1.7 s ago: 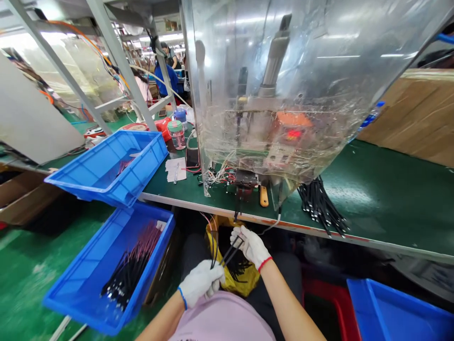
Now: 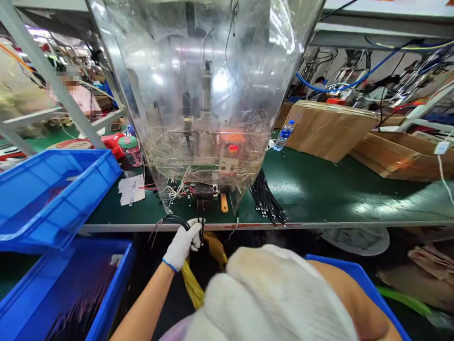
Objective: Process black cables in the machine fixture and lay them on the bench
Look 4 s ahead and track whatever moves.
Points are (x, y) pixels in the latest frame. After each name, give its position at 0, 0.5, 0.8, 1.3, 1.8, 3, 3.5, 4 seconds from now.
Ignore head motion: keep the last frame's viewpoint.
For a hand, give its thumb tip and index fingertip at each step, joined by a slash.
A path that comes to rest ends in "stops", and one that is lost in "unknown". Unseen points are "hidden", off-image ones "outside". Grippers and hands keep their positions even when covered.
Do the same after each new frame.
first pair of black cables: (179, 222) (183, 223) (181, 225) (171, 262) (159, 269) hidden hidden (133, 292)
second pair of black cables: (202, 227) (202, 221) (199, 223) (196, 248) (189, 261) hidden hidden (156, 285)
left hand: (200, 223)/(203, 221) (207, 228)/(211, 238) (206, 228)/(208, 234) (194, 275)/(197, 277) (179, 292)/(181, 299) unknown

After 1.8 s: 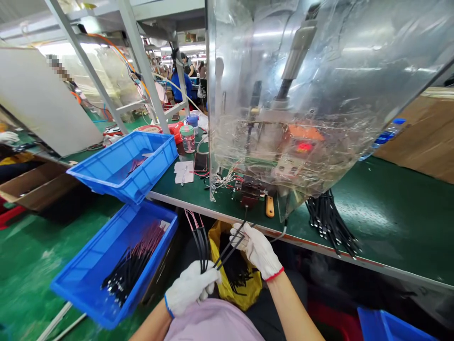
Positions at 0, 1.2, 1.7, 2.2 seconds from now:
first pair of black cables: (201, 246) hidden hidden (181, 255)
second pair of black cables: (228, 250) hidden hidden (199, 258)

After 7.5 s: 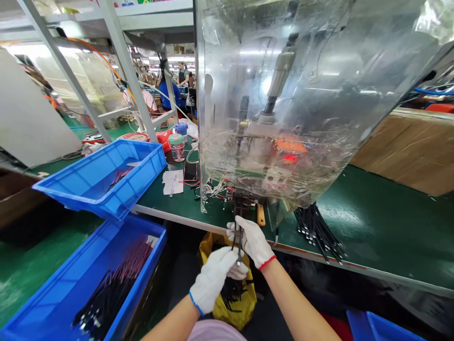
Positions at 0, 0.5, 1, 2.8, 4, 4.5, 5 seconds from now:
third pair of black cables: (237, 239) (239, 236) (237, 233) (238, 232) (238, 226) (235, 226) (229, 239)
fourth pair of black cables: hidden hidden hidden (316, 192) (271, 264) (278, 267) (240, 245)
left hand: (236, 253)/(239, 253) (226, 256)/(232, 258) (211, 261)/(216, 263) (240, 244)/(244, 247) (243, 242)/(247, 248) (243, 241)/(246, 249) unknown
right hand: (235, 215)/(234, 224) (235, 211)/(234, 220) (236, 210)/(233, 219) (299, 189)/(297, 194) (260, 262)/(256, 259) (273, 257)/(268, 268) (233, 238)/(231, 230)

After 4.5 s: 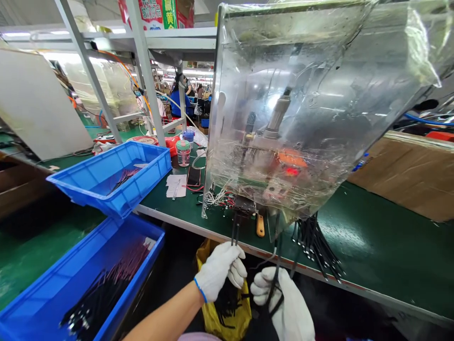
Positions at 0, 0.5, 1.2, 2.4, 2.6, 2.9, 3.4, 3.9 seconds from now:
third pair of black cables: (235, 233) (228, 245) (219, 264) (216, 275) (214, 276) (206, 306) hidden hidden
fourth pair of black cables: (275, 277) (239, 252) (237, 257) (236, 240) (234, 243) (220, 283) (221, 281) (222, 285)
right hand: (272, 266)/(265, 277) (233, 244)/(231, 237) (235, 231)/(233, 244) (239, 220)/(234, 228) (237, 250)/(226, 264) (232, 263)/(224, 261) (236, 259)/(230, 260) (235, 259)/(233, 262)

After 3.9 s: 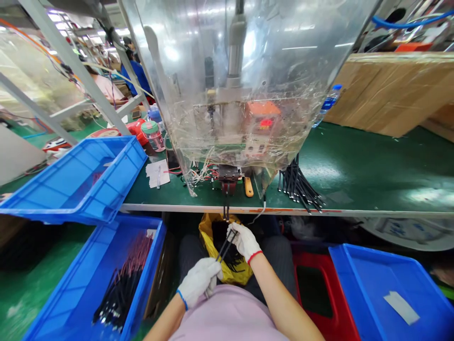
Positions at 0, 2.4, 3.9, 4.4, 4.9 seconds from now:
third pair of black cables: hidden hidden (192, 255) (208, 273) (175, 270)
fourth pair of black cables: (225, 247) hidden (215, 248) (220, 263) (196, 268)
left hand: (219, 264)/(219, 277) (198, 271)/(201, 266) (211, 278)/(211, 293) (214, 288)/(209, 305) (195, 287)/(199, 295)
right hand: (232, 223)/(231, 226) (248, 225)/(253, 234) (225, 215)/(218, 221) unknown

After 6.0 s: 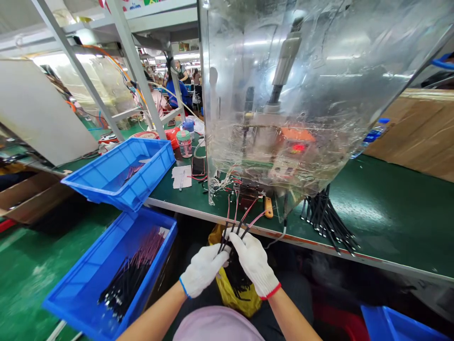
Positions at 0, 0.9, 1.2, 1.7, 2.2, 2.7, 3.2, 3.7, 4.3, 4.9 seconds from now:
third pair of black cables: (226, 237) (232, 238) (229, 244) (226, 249) (227, 252) (234, 239) (222, 257) (214, 267) (215, 277) (121, 280)
fourth pair of black cables: (238, 235) (240, 239) (237, 243) (232, 250) (233, 252) (242, 240) (228, 254) (219, 263) (222, 261) (222, 241)
left hand: (225, 253)/(230, 260) (215, 257)/(218, 242) (217, 264)/(223, 246) (224, 271)/(228, 277) (227, 271)/(231, 278) (232, 237)/(235, 240) (222, 274)/(218, 258) (219, 266)/(215, 283) (215, 265)/(218, 274) (131, 284)/(127, 275)
right hand: (230, 231)/(224, 234) (246, 233)/(243, 227) (243, 235)/(240, 229) (234, 238)/(232, 232) (230, 236)/(229, 234) (238, 240)/(234, 239) (223, 244)/(223, 240) (218, 263)/(216, 248) (217, 253)/(218, 253) (220, 241)/(218, 244)

